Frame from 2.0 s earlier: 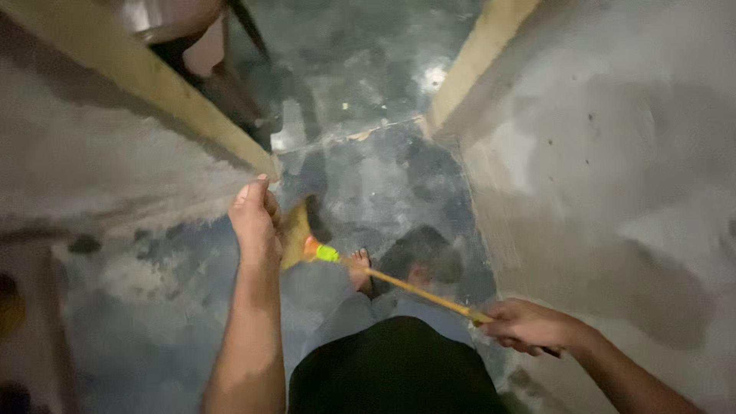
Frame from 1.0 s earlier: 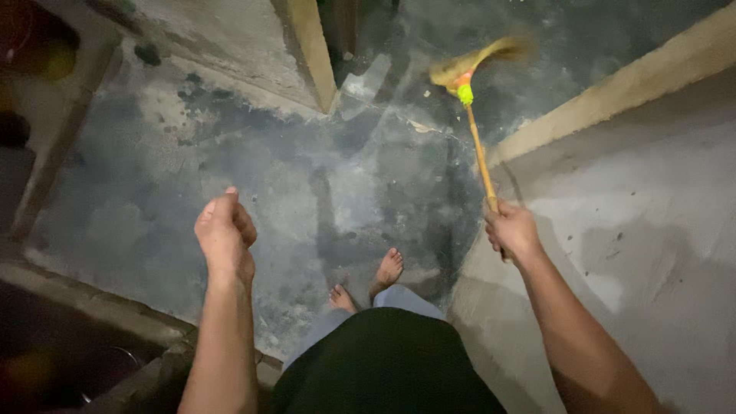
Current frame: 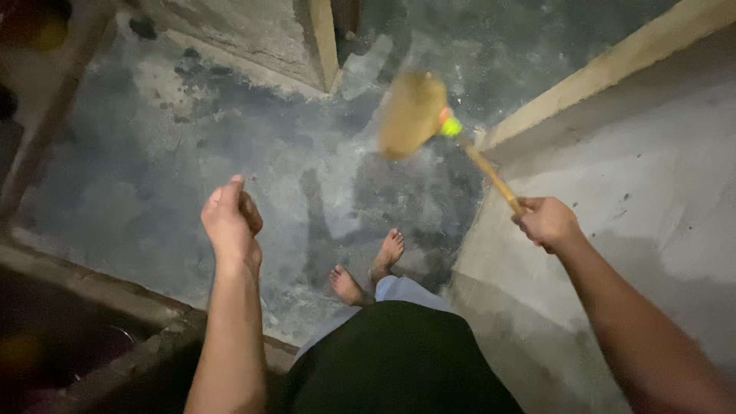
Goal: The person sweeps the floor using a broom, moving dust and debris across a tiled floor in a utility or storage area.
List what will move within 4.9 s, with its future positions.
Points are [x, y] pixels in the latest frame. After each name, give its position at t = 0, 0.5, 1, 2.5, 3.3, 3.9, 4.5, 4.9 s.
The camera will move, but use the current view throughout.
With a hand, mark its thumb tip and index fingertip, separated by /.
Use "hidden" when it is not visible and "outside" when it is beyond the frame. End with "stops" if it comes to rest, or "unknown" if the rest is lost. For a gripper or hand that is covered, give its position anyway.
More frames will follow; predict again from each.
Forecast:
grass broom with wooden handle and green collar: [455, 131] [361, 144] [295, 150] [463, 173] [385, 112] [465, 33] [456, 55] [392, 158]
left hand: [236, 179]/[230, 208] [233, 176]/[229, 205] [198, 204]/[199, 235] [230, 193]/[222, 220] [260, 50]/[243, 72] outside outside outside
right hand: [514, 223]/[516, 205] [486, 246]/[476, 231] [367, 211]/[360, 199] [518, 262]/[521, 245] [447, 210]/[448, 199] [476, 174]/[485, 167] [350, 158]/[360, 171] [231, 229]/[228, 238]

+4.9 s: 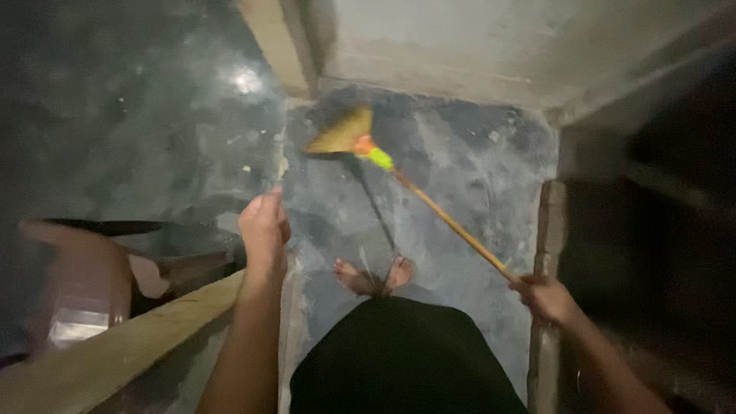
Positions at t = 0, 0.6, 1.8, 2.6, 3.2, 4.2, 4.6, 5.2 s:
grass broom with wooden handle and green collar: [388, 164] [471, 187] [456, 187] [342, 133] [211, 159] [183, 35] [240, 117] [181, 53]
left hand: [275, 191]/[272, 216] [300, 185]/[293, 210] [260, 197]/[257, 224] [220, 190]/[221, 218] [162, 197]/[169, 224] [122, 164]/[140, 180] [123, 159]/[139, 175] [116, 157]/[134, 173]
right hand: [513, 285]/[515, 288] [484, 278]/[475, 288] [486, 277]/[485, 289] [430, 251]/[435, 264] [315, 206]/[321, 214] [305, 73]/[303, 82] [338, 71]/[339, 79] [327, 53]/[333, 59]

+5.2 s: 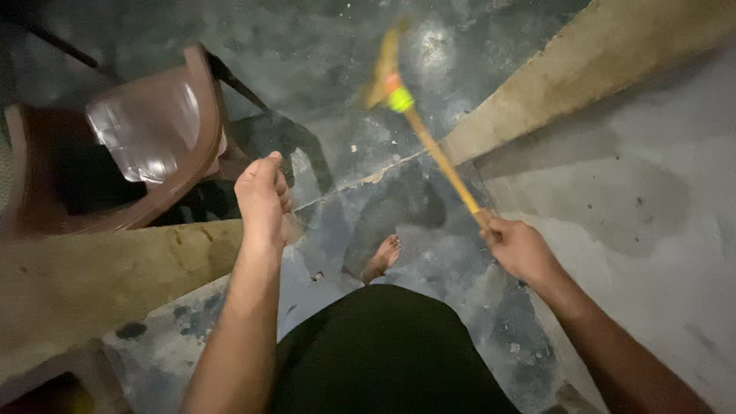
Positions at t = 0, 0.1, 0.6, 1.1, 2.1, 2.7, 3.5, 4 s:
grass broom with wooden handle and green collar: [405, 106] [380, 139] [449, 110] [406, 181] [392, 150] [354, 20] outside outside
left hand: [274, 156]/[269, 183] [275, 154]/[270, 182] [280, 153]/[275, 181] [280, 158]/[274, 185] [265, 136]/[261, 160] [249, 24]/[243, 46] outside outside
right hand: [485, 236]/[483, 237] [479, 238]/[476, 223] [522, 230]/[521, 213] [522, 249]/[520, 241] [465, 222]/[462, 215] [411, 162]/[412, 156] [432, 107]/[436, 108] [352, 61]/[359, 62]

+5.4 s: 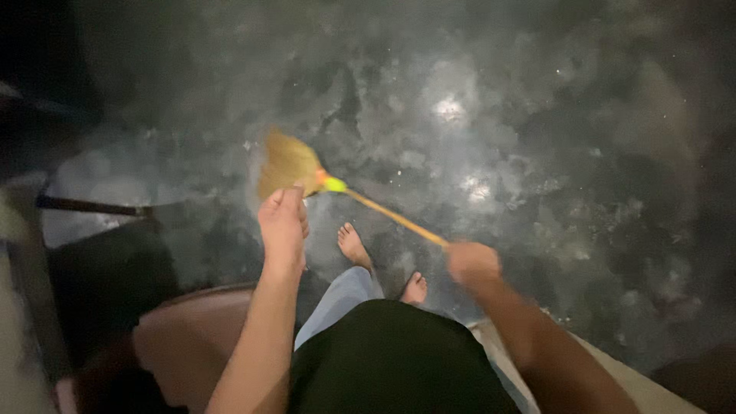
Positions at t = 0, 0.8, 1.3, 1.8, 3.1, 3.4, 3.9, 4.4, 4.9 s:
grass broom with wooden handle and green collar: [342, 187] [394, 56] [385, 49] outside outside outside outside outside outside
left hand: [299, 186]/[294, 208] [265, 87]/[260, 109] [259, 6]/[255, 21] outside outside outside outside outside outside
right hand: [455, 256]/[460, 259] [459, 202]/[464, 219] [479, 117]/[485, 128] [560, 114]/[563, 138] outside/[493, 10] outside outside outside outside

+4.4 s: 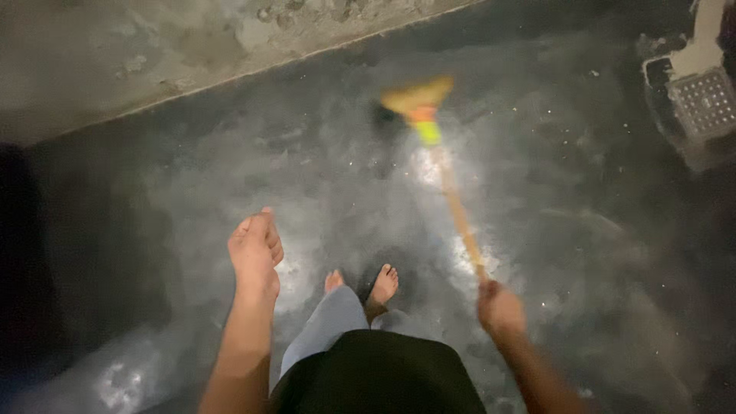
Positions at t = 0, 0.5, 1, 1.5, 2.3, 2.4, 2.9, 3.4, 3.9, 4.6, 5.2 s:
grass broom with wooden handle and green collar: [431, 139] [331, 140] [496, 69] [300, 56] outside outside [420, 25] outside [475, 22] [546, 12] [478, 27]
left hand: [267, 212]/[255, 240] [284, 127]/[277, 145] [286, 59]/[275, 72] [271, 7]/[264, 24] outside outside outside outside outside outside outside
right hand: [485, 284]/[487, 299] [439, 217]/[446, 221] [513, 196]/[519, 218] [419, 150]/[429, 163] [600, 107]/[603, 131] [610, 104]/[611, 129] [545, 90]/[544, 104] [616, 86]/[621, 109] [585, 131]/[583, 145] [593, 94]/[606, 121] [585, 141]/[587, 159]

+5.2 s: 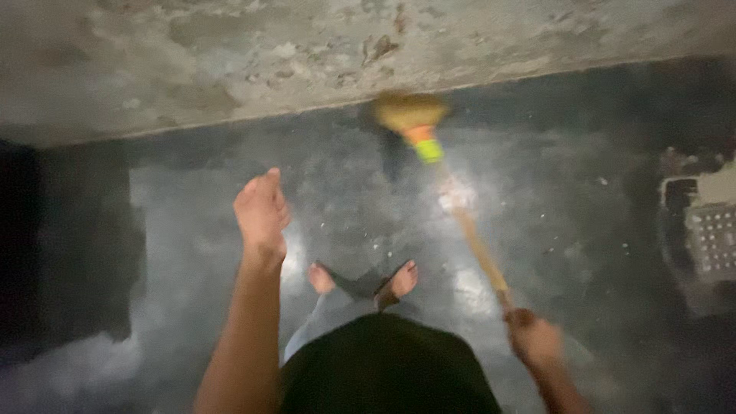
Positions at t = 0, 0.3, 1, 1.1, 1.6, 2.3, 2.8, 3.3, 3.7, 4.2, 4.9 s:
grass broom with wooden handle and green collar: [432, 156] [372, 162] [529, 171] [480, 172] [377, 210] [500, 213] [350, 250] [616, 277] [516, 229] [406, 295] [614, 268]
left hand: [274, 176]/[269, 198] [276, 175]/[266, 199] [265, 222]/[258, 247] [268, 233]/[262, 261] [274, 293]/[265, 319] [287, 304]/[278, 329] [286, 317]/[278, 348] [331, 321]/[327, 347] [364, 334]/[358, 370] [373, 358]/[371, 391] [422, 355]/[418, 388]
right hand: [509, 314]/[513, 328] [478, 257]/[486, 262] [546, 304]/[547, 317] [523, 323]/[526, 331] [463, 307]/[467, 315] [533, 382]/[532, 395] [451, 351]/[456, 347] [601, 395]/[599, 413] [580, 399]/outside [531, 378]/[533, 379] outside

